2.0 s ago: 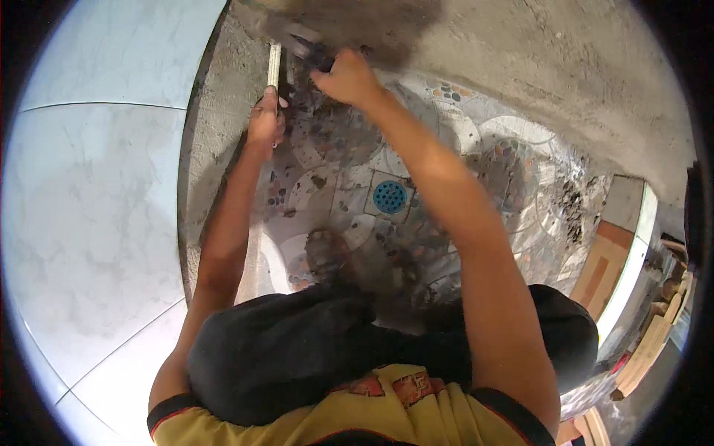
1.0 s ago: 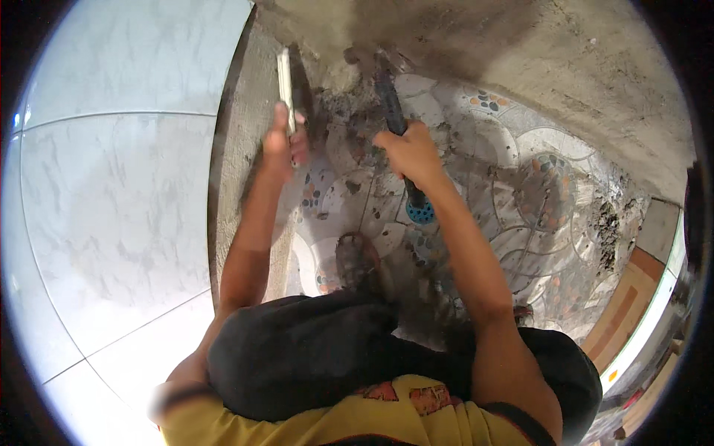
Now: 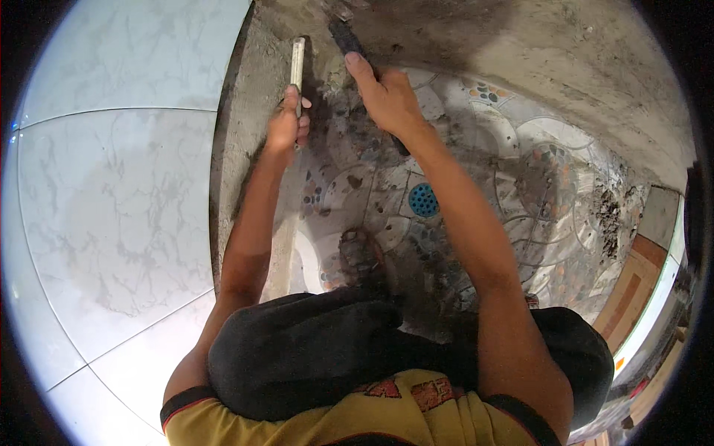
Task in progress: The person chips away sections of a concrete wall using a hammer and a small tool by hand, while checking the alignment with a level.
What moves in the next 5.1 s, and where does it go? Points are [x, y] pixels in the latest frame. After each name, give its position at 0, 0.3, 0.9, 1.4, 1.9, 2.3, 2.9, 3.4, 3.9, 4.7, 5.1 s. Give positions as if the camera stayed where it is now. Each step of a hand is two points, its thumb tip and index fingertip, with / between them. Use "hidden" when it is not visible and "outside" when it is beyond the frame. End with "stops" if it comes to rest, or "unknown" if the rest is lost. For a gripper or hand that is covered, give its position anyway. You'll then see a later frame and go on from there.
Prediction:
claw hammer with black grip: [361, 60] [362, 68] [362, 68] [349, 67] [362, 71] [381, 64] [377, 92] [346, 107] [330, 96] [334, 71] [356, 74]
slim white hand tool: [296, 83] [310, 81] [301, 88] [307, 85] [320, 79] [323, 77] [315, 87] [317, 74] [312, 78] stops
left hand: [293, 84]/[307, 105] [308, 86]/[316, 108] [298, 88]/[315, 107] [308, 86]/[321, 108] [314, 86]/[325, 106] [321, 83]/[332, 106] [310, 84]/[330, 107] [330, 86]/[336, 97] [301, 92]/[320, 95] [319, 84]/[328, 100] [305, 84]/[319, 111]
right hand: [351, 56]/[368, 95] [347, 65]/[372, 100] [356, 61]/[373, 104] [339, 64]/[354, 90] [338, 68]/[354, 89] [356, 70]/[369, 96] [370, 86]/[386, 128] [338, 119]/[367, 128] [319, 110]/[348, 88] [325, 79]/[361, 82] [340, 83]/[367, 105]

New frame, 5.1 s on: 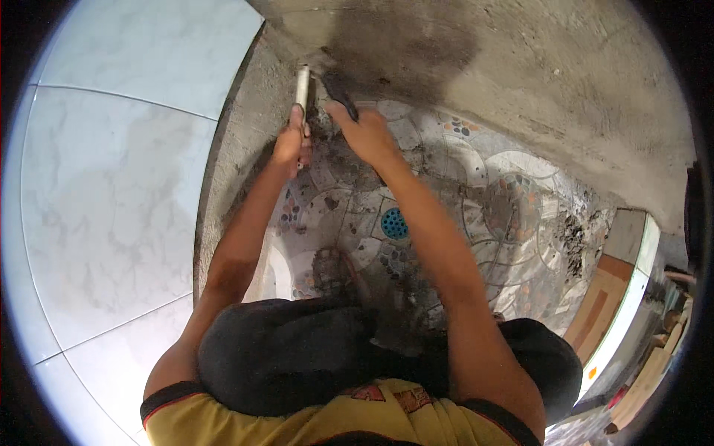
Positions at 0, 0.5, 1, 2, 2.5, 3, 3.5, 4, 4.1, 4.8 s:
claw hammer with black grip: [344, 100] [375, 122] [366, 128] [302, 105] [330, 95] [324, 115] [382, 121] [374, 95] [357, 100] [375, 100]
slim white hand tool: [301, 105] [297, 124] [326, 100] [293, 89] [304, 100] [285, 116] [317, 102] [317, 98] [318, 101] [326, 101]
left hand: [295, 105]/[304, 132] [297, 121]/[307, 146] [324, 104]/[335, 122] [294, 112]/[304, 126] [302, 104]/[312, 124] [281, 127]/[284, 136] [320, 111]/[323, 126] [318, 106]/[322, 119] [316, 107]/[327, 120] [327, 108]/[334, 125]
right hand: [328, 107]/[350, 131] [369, 120]/[374, 156] [362, 126]/[373, 142] [292, 108]/[318, 124] [320, 96]/[342, 115] [296, 129]/[315, 148] [358, 135]/[368, 146] [353, 116]/[362, 126] [348, 119]/[359, 127] [358, 125]/[368, 130]

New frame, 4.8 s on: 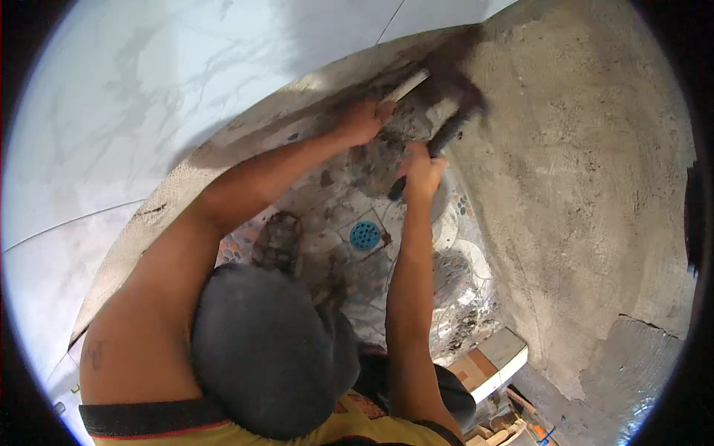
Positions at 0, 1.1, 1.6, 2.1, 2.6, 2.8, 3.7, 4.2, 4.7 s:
claw hammer with black grip: [440, 139] [426, 123] [450, 155] [443, 171] [453, 128] [434, 119] [445, 109] [437, 114] [451, 161]
slim white hand tool: [397, 95] [392, 91] [419, 105] [399, 93] [382, 79] [393, 85] [377, 75] [382, 89] [363, 88]
left hand: [396, 103]/[379, 114] [390, 93]/[381, 114] [416, 103]/[404, 134] [394, 99]/[380, 110] [377, 88]/[366, 104] [388, 89]/[379, 98] [377, 75]/[363, 94] [383, 81]/[371, 101] [363, 82]/[355, 106]
right hand: [409, 141]/[411, 152] [409, 130]/[409, 141] [423, 154]/[419, 166] [415, 168]/[414, 178] [416, 122]/[417, 134] [414, 132]/[415, 144] [429, 112]/[428, 123] [430, 125]/[431, 134] [433, 160]/[431, 174]

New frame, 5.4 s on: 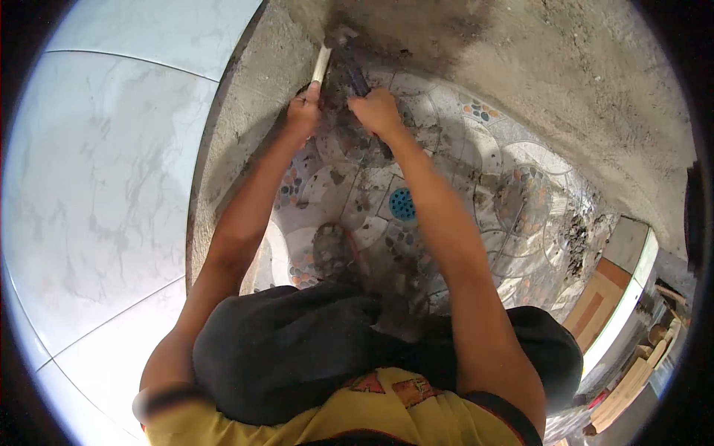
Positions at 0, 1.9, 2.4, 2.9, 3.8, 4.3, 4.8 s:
claw hammer with black grip: [358, 83] [368, 78] [382, 79] [394, 110] [368, 106] [378, 112] [349, 115]
slim white hand tool: [318, 78] [319, 78] [314, 82] [326, 83] [335, 98] [322, 91] [321, 90]
left hand: [317, 80]/[320, 101] [320, 80]/[326, 104] [312, 84]/[328, 104] [323, 90]/[325, 105] [326, 100]/[329, 118] [318, 97]/[316, 105] [316, 99]/[315, 108]
right hand: [351, 90]/[362, 99] [357, 85]/[369, 93] [363, 97]/[375, 107] [367, 119]/[378, 127] [351, 118]/[361, 132] [354, 123]/[362, 133] [336, 122]/[338, 131]

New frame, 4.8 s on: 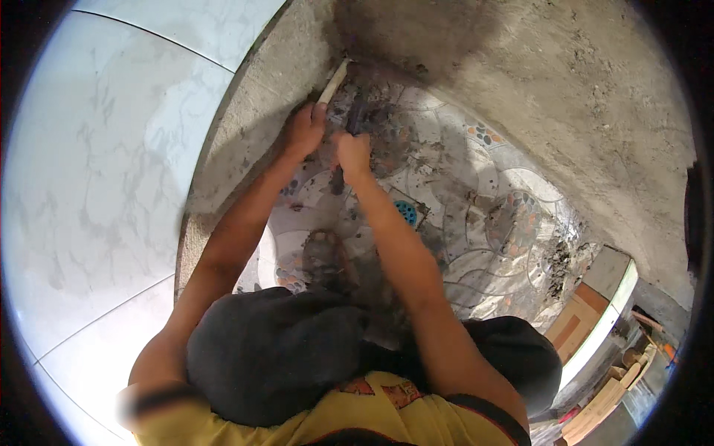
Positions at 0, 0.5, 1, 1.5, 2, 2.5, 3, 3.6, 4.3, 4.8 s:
claw hammer with black grip: [354, 124] [359, 119] [373, 93] [387, 100] [361, 88] [411, 156] [414, 174] [392, 176] [381, 69] [400, 108]
slim white hand tool: [328, 94] [319, 91] [315, 81] [318, 84] [322, 86] [357, 108] [331, 123] [345, 88] [360, 82] [343, 80]
left hand: [322, 103]/[318, 111] [318, 97]/[319, 110] [313, 83]/[317, 105] [311, 86]/[319, 105] [318, 89]/[322, 110] [337, 96]/[343, 121] [326, 128]/[335, 148] [348, 90]/[362, 101] [369, 91]/[369, 93] [339, 93]/[338, 96]
right hand: [339, 129]/[340, 138] [343, 118]/[345, 130] [356, 95]/[366, 117] [373, 88]/[377, 122] [347, 89]/[358, 112] [398, 152]/[394, 180] [392, 174]/[396, 193] [377, 182]/[388, 194] [370, 74]/[393, 95] [399, 103]/[395, 135]

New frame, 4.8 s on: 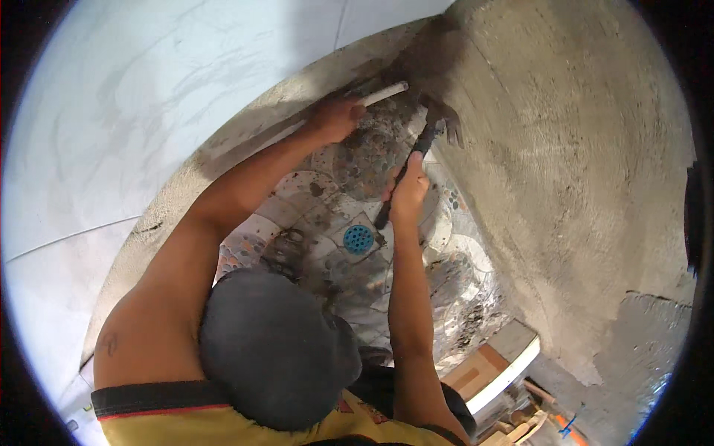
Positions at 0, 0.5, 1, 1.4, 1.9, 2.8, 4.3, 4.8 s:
claw hammer with black grip: [415, 155] [397, 138] [390, 138] [381, 133] [405, 158] [388, 138] [270, 231] [223, 296]
slim white hand tool: [370, 100] [374, 105] [359, 96] [355, 97] [370, 100] [366, 99] [255, 237] [217, 298]
left hand: [362, 110]/[356, 111] [356, 114]/[350, 116] [352, 107]/[346, 107] [351, 105]/[344, 106] [360, 110]/[351, 108] [355, 107]/[347, 111] [258, 279]/[247, 251] [229, 319]/[216, 302]
right hand: [418, 151]/[398, 173] [394, 130]/[376, 152] [397, 129]/[377, 150] [397, 124]/[377, 149] [410, 152]/[382, 170] [393, 121]/[372, 146] [322, 260]/[337, 256] [376, 200]/[376, 197]

